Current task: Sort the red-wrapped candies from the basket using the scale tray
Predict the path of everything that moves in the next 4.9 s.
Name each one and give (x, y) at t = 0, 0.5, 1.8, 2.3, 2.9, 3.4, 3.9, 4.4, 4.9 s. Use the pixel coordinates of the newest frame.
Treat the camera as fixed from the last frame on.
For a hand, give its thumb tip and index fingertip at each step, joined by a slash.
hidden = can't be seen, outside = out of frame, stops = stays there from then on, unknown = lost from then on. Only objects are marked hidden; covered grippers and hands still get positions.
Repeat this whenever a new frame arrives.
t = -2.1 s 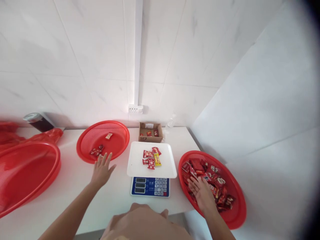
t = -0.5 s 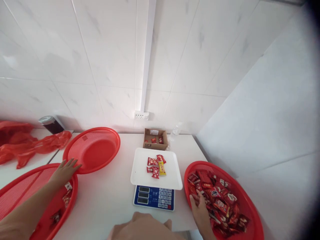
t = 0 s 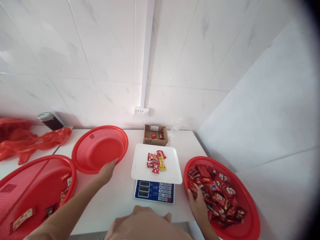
red plastic mesh basket: (100, 149) (110, 150) stops
small red-wrapped candies: (151, 159) (151, 159) (139, 172) (129, 155) (113, 150) stops
bunch of yellow and red candies: (160, 162) (160, 162) (160, 162) (160, 162) (159, 158) (161, 156) (150, 175) (146, 184) (146, 192)
left hand: (114, 165)/(117, 159) (142, 171)/(146, 159) (140, 177)/(139, 172) (130, 159)/(131, 153) (125, 168)/(121, 158) (132, 173)/(130, 163) (140, 166)/(142, 169) (143, 168)/(150, 175) (151, 185)/(152, 180)
right hand: (190, 189)/(193, 184) (188, 189)/(192, 183) (187, 190)/(190, 184) (187, 189)/(190, 183) (151, 168)/(154, 156) (157, 157)/(157, 157) (151, 160)/(150, 165) (148, 166)/(144, 163) (145, 174)/(143, 162)

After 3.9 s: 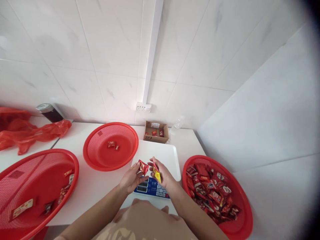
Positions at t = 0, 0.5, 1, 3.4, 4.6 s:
bunch of yellow and red candies: (150, 171) (146, 180) (145, 187) (105, 149) (105, 149)
left hand: (141, 162)/(143, 165) (144, 164)/(151, 171) (151, 181)/(152, 176) (131, 166)/(129, 162) (151, 160)/(149, 158)
right hand: (152, 157)/(151, 161) (149, 162)/(145, 159) (146, 170)/(144, 158) unknown

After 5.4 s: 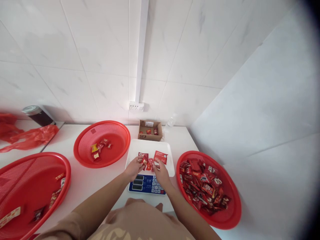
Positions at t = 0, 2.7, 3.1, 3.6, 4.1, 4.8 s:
red plastic mesh basket: (102, 144) (102, 144) (102, 144) (102, 144) (102, 144) (99, 152)
pair of red-wrapped candies: (143, 159) (146, 159) (145, 153) stops
left hand: (145, 164)/(145, 156) (147, 174)/(150, 168) (144, 166)/(148, 160) (136, 181)/(140, 178) (125, 166)/(124, 158) (90, 171)/(92, 169)
right hand: (153, 165)/(152, 158) (183, 183)/(183, 183) (189, 182)/(189, 180) (191, 180)/(190, 180) (183, 181)/(187, 174) (178, 182)/(180, 177)

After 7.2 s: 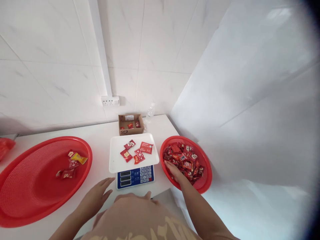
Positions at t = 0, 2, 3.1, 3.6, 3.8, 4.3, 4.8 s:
left hand: (111, 189)/(115, 180) (98, 164)/(105, 157) (129, 167)/(133, 166) (131, 166)/(139, 169) (127, 164)/(134, 169) stops

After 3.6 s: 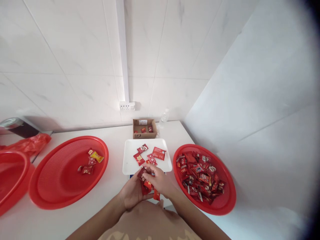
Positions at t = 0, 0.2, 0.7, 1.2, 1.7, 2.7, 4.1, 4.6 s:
red plastic mesh basket: (11, 179) (11, 179) (11, 179) (11, 179) (11, 179) (11, 179) (11, 179) (56, 164)
handful of red-wrapped candies: (147, 183) (146, 182) (144, 183) (143, 184) (146, 193) (151, 180) (175, 174) (182, 169)
left hand: (145, 169)/(152, 174) (141, 166)/(147, 173) (139, 167)/(146, 174) (139, 168)/(146, 173) (145, 172)/(153, 179) (148, 187)/(152, 167) (105, 176)/(102, 167) (103, 175)/(103, 165)
right hand: (144, 174)/(141, 166) (145, 174)/(141, 165) (141, 179)/(138, 164) (142, 177)/(139, 167) (142, 172)/(139, 164) (154, 165)/(147, 171) (173, 168)/(173, 164) (180, 164)/(182, 161)

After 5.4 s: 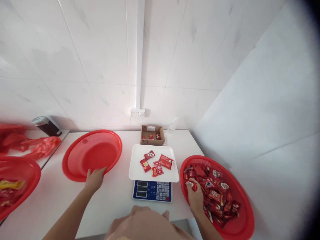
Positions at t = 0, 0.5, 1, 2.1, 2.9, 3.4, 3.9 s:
red plastic mesh basket: (93, 155) (104, 145) stops
flat red packet with red candies: (162, 165) (162, 165) (162, 165) (164, 162) (167, 162) (133, 150) (105, 151)
pair of red-wrapped candies: (147, 160) (147, 160) (150, 158) (109, 149) (109, 149) (109, 149) hidden
left hand: (101, 174)/(107, 168) (128, 159)/(127, 150) (151, 166)/(152, 156) (157, 176)/(164, 174) (166, 169)/(165, 158) (133, 147)/(131, 151) (101, 145)/(103, 144)

